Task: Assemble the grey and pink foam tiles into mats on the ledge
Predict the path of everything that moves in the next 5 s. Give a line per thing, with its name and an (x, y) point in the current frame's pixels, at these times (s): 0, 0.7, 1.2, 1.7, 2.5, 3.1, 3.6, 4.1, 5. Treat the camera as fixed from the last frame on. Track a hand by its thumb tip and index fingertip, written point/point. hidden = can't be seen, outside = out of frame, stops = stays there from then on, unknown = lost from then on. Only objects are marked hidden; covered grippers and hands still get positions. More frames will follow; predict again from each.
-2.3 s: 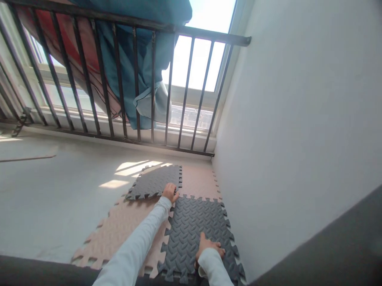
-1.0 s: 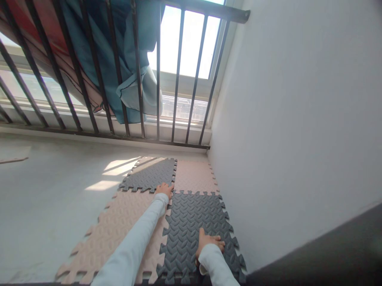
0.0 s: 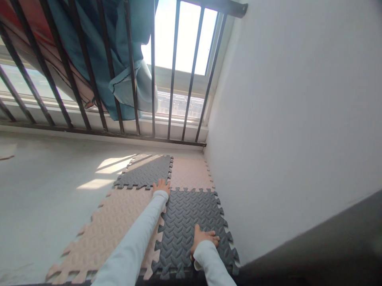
left hand: (169, 189)/(170, 183) (165, 194)/(166, 188) (154, 193)/(150, 186) (153, 192)/(151, 187) (143, 196)/(140, 187) (132, 191)/(124, 186) (132, 190)/(130, 186) unknown
right hand: (191, 257)/(199, 226) (191, 259)/(200, 225) (192, 260)/(200, 225) (192, 261)/(200, 225) (195, 260)/(199, 226) (197, 260)/(200, 224) (197, 260)/(200, 225) (194, 254)/(195, 227) (172, 183)/(170, 178)

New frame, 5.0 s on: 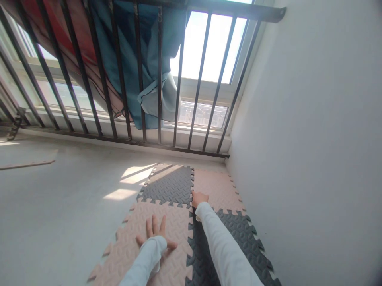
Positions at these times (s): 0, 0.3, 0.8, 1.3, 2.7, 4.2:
left hand: (173, 246)/(162, 217) (172, 247)/(162, 218) (173, 247)/(164, 218) (172, 250)/(163, 219) (171, 251)/(162, 220) (169, 254)/(161, 222)
right hand: (194, 200)/(192, 193) (194, 197)/(192, 193) (186, 192)/(188, 184) (186, 185)/(190, 179) (185, 177)/(190, 173) (190, 172)/(193, 170)

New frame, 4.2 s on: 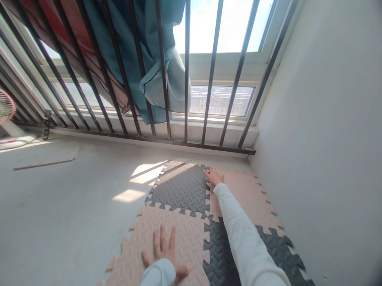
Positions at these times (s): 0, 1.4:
left hand: (181, 270)/(172, 228) outside
right hand: (204, 171)/(208, 169) outside

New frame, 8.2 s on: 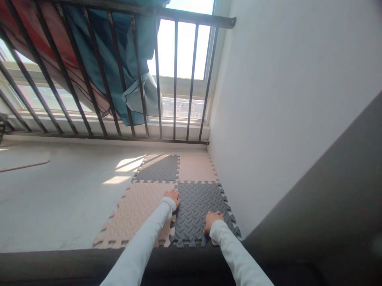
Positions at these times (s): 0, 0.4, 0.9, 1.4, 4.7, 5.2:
pink foam tile: (141, 211) (141, 211) (141, 211) (141, 211) (138, 203) (143, 210)
left hand: (180, 200)/(179, 195) (173, 193)/(173, 187) (180, 189)/(177, 184) (184, 183)/(182, 179) (140, 214)/(143, 218) (157, 233)/(159, 234)
right hand: (205, 235)/(208, 216) (206, 236)/(208, 216) (205, 237)/(207, 217) (206, 241)/(203, 208) (200, 232)/(202, 207) (185, 192)/(181, 182)

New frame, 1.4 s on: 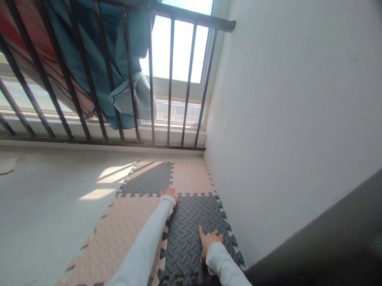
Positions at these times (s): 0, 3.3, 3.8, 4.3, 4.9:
pink foam tile: (119, 238) (118, 230) (125, 236) (106, 226) (75, 210)
left hand: (178, 195)/(176, 189) (121, 247)/(124, 251) (143, 268)/(146, 267) unknown
right hand: (204, 270)/(200, 226) (197, 258)/(198, 224) (179, 207)/(174, 195) (177, 194)/(171, 189) (177, 194)/(171, 190)

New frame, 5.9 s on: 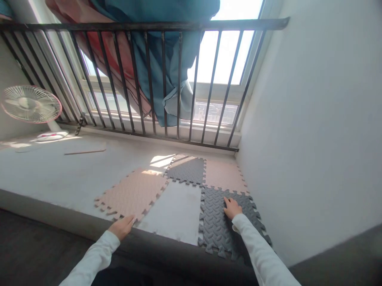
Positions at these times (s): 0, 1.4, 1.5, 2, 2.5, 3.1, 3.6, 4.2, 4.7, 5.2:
grey foam tile: (187, 168) (187, 168) (187, 168) (190, 167) (190, 167) (192, 161) (150, 136) (135, 188) (133, 189) hidden
pink foam tile: (134, 194) (139, 189) (141, 188) (161, 181) stops
left hand: (128, 222)/(135, 221) (132, 220)/(134, 221) (136, 216)/(137, 217) (181, 185)/(181, 183) (180, 181)/(180, 180) (182, 165)/(181, 165) (159, 142)/(158, 141) (107, 209)/(105, 210) (109, 210)/(111, 209) unknown
right hand: (226, 208)/(224, 198) (218, 200)/(221, 188) stops

